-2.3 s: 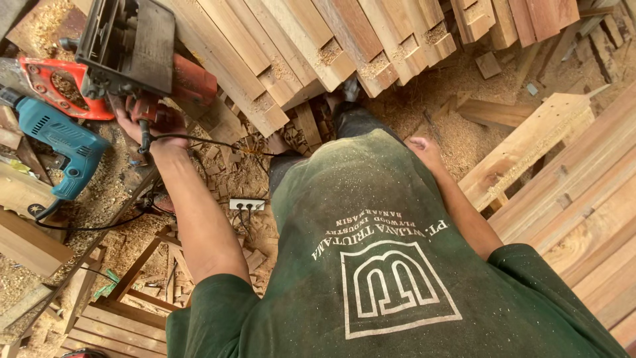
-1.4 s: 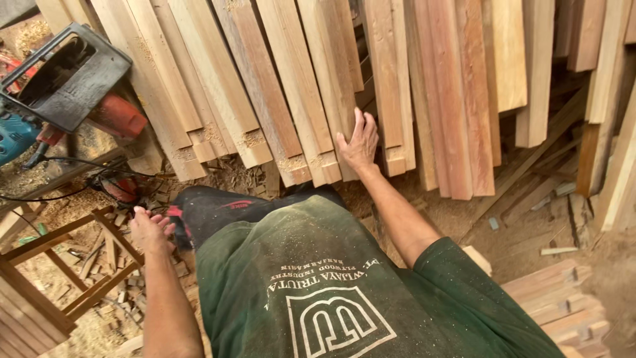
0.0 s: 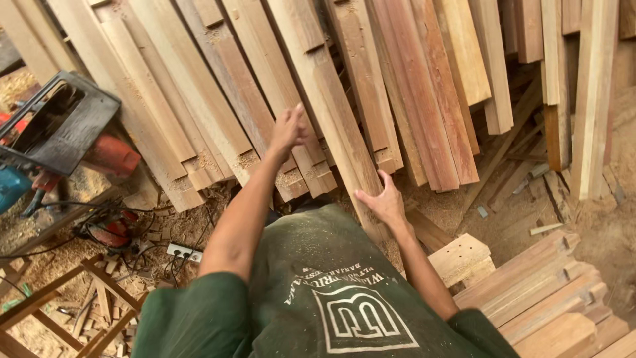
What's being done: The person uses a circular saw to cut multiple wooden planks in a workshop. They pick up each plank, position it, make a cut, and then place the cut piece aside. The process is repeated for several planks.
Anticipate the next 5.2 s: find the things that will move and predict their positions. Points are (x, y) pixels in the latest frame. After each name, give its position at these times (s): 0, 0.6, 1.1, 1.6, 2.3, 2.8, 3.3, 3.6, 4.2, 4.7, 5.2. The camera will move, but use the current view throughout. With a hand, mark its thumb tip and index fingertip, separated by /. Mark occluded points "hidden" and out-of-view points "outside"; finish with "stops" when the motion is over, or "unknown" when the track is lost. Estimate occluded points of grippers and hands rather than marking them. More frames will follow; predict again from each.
tan notched plank: (333, 109) (367, 97) (375, 46) stops
pale notched plank with a knot: (278, 89) (278, 89) (278, 89) (259, 79) (281, 62) stops
long cream notched plank: (194, 85) (194, 85) (194, 85) (194, 85) (194, 85) (194, 85) (189, 80) (191, 79) (193, 82) (193, 85) (178, 92)
left hand: (299, 110)/(303, 116) (359, 76)/(354, 83) (285, 122)/(278, 124) (236, 172)/(227, 171) (216, 181)/(217, 195) (241, 172)/(236, 175) (236, 133)/(219, 126) (234, 129)/(213, 123) (220, 115)/(211, 123) (216, 114)/(210, 121) (208, 125)/(197, 132)
right hand: (354, 194)/(382, 171) (377, 195)/(406, 168) (331, 144)/(348, 117) (325, 152)/(320, 163) (337, 166)/(367, 162) (306, 170)/(309, 175) (297, 166)/(302, 173) (288, 164)/(290, 167) (263, 162)/(276, 179) (249, 159)/(252, 166) (231, 167)/(221, 184)

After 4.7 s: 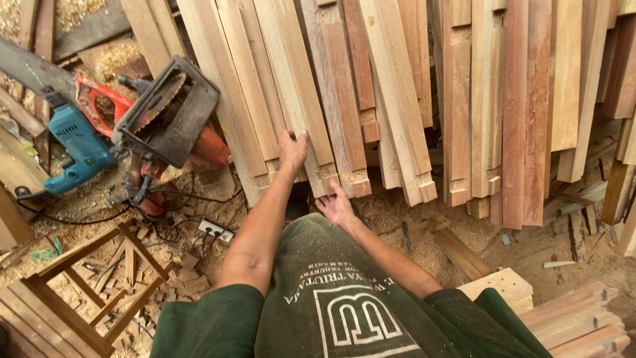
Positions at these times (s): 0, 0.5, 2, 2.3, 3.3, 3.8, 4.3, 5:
wide pale notched plank: (224, 104) (224, 104) (235, 114) (236, 115) (236, 111) (289, 104) (335, 126) (384, 90)
long cream notched plank: (296, 97) (282, 103) (295, 97) (301, 101) (299, 110) stops
left hand: (305, 125)/(294, 128) (297, 135)/(284, 140) (254, 183)/(260, 185) (252, 183)/(262, 184) (245, 194)/(267, 193) (238, 103)/(264, 104) (297, 83)/(313, 82) (381, 101)/(379, 112)
right hand: (329, 175)/(323, 178) (309, 178)/(294, 192) (305, 180)/(303, 185) (309, 168)/(308, 173) (248, 176)/(263, 164) (350, 186)/(368, 175) (471, 277)/(482, 234) (522, 144)/(553, 122)

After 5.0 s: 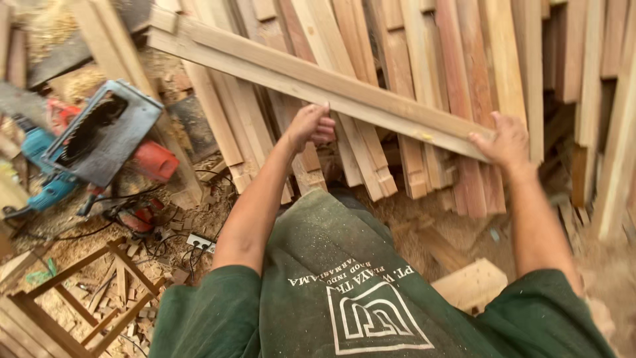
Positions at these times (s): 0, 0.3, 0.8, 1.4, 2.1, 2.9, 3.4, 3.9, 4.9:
red and grey circular saw: (107, 139) (107, 139) (107, 139) (107, 136) (150, 116) (119, 75) (134, 81) (127, 78) (126, 77)
wide pale notched plank: (328, 92) (331, 89) (328, 84) (330, 87) (338, 90) (348, 100) (345, 98) (340, 95) (337, 91)
left hand: (325, 102)/(328, 113) (201, 150)/(209, 150) (55, 203)/(88, 200) (81, 168)/(109, 170) (137, 135)/(143, 121) (122, 98)/(106, 81) (144, 107)/(134, 101) (141, 103)/(127, 91) (147, 105)/(138, 103)
right hand: (469, 134)/(494, 110) (373, 125)/(392, 90) (328, 101)/(356, 61) (330, 105)/(363, 64) (330, 105)/(361, 63) (285, 88)/(302, 67) stops

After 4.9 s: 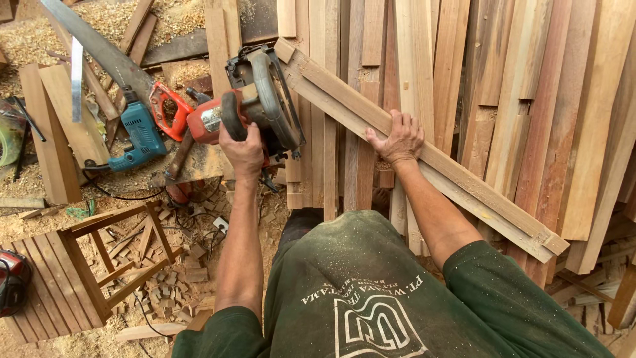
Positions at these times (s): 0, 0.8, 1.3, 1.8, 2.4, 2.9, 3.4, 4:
red and grey circular saw: (253, 104) (252, 97) (248, 77) (239, 143) (233, 168) (242, 156) (241, 147) (248, 141)
wide pale notched plank: (417, 149) (417, 151) (418, 152) (417, 188) (414, 169) (400, 178) (398, 177) (401, 182)
left hand: (252, 123)/(244, 119) (244, 113)/(238, 107) (240, 88)/(232, 82) (234, 157)/(217, 134) (230, 185)/(215, 163) (240, 171)/(232, 161) (242, 167)/(233, 155) (242, 165)/(235, 155)
right hand: (370, 131)/(392, 116) (369, 137)/(390, 119) (369, 137)/(390, 120) (372, 165)/(391, 152) (396, 173)/(411, 157) (342, 160)/(363, 125) (340, 165)/(360, 126) (340, 167)/(358, 128)

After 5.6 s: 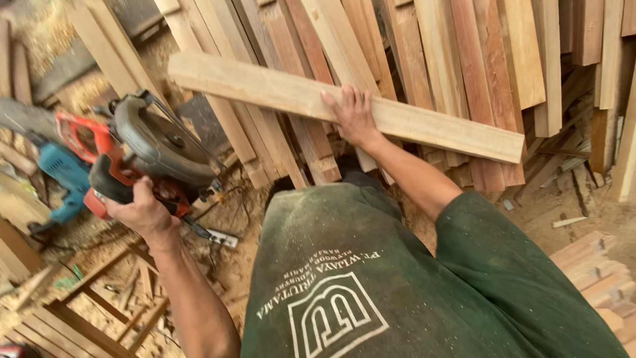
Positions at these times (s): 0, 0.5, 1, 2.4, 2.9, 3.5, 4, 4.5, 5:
red and grey circular saw: (154, 159) (155, 185) (133, 204) (152, 122) (161, 125) (145, 115) (136, 132) (145, 153) (160, 155)
wide pale notched plank: (348, 107) hidden hidden (338, 84) (330, 97) (331, 98) (341, 84) (342, 83) (335, 81)
left hand: (141, 176)/(108, 154) (138, 216)/(115, 193) (121, 231)/(92, 216) (152, 141)/(134, 128) (145, 147)/(116, 127) (129, 137)/(101, 119) (128, 158)/(99, 138) (148, 175)/(122, 162) (167, 175)/(157, 170)

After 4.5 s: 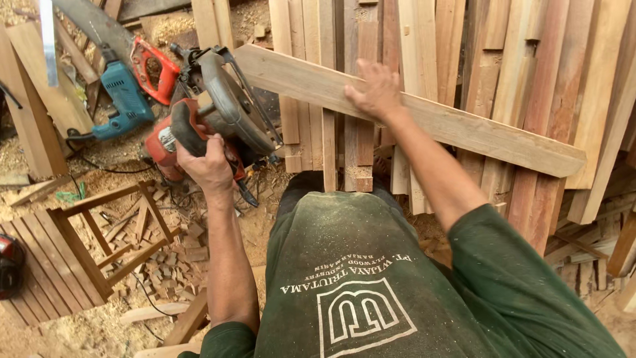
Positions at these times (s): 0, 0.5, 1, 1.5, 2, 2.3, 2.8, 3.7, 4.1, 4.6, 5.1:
red and grey circular saw: (219, 114) (228, 120) (230, 109) (235, 116) (216, 94) (209, 123) (195, 158) (160, 207) (155, 225) (159, 204) (167, 192)
wide pale notched plank: (407, 111) (402, 107) (402, 109) (394, 122) (398, 120) (407, 114) (403, 102) (298, 103) (264, 81) stops
pale notched plank with a knot: (419, 65) (419, 65) (419, 65) (419, 65) (419, 65) (419, 65) (419, 65) (419, 65) (419, 65) (422, 84) (416, 126)
left hand: (214, 135)/(196, 115) (227, 140)/(219, 132) (224, 135)/(215, 126) (218, 136)/(202, 110) (197, 107)/(180, 87) (189, 145)/(176, 118) (177, 173)/(163, 156) (146, 232)/(120, 218) (139, 249)/(119, 236) (141, 229)/(133, 220) (149, 217)/(139, 204)
right hand: (353, 85)/(364, 61) (342, 81)/(354, 77) (341, 87)/(354, 78) (339, 99)/(353, 86) (340, 95)/(354, 77) (356, 113)/(372, 67) (419, 128)/(409, 87) (266, 12)/(267, 14) (302, 11)/outside (401, 83)/(447, 41) (403, 111)/(445, 60)

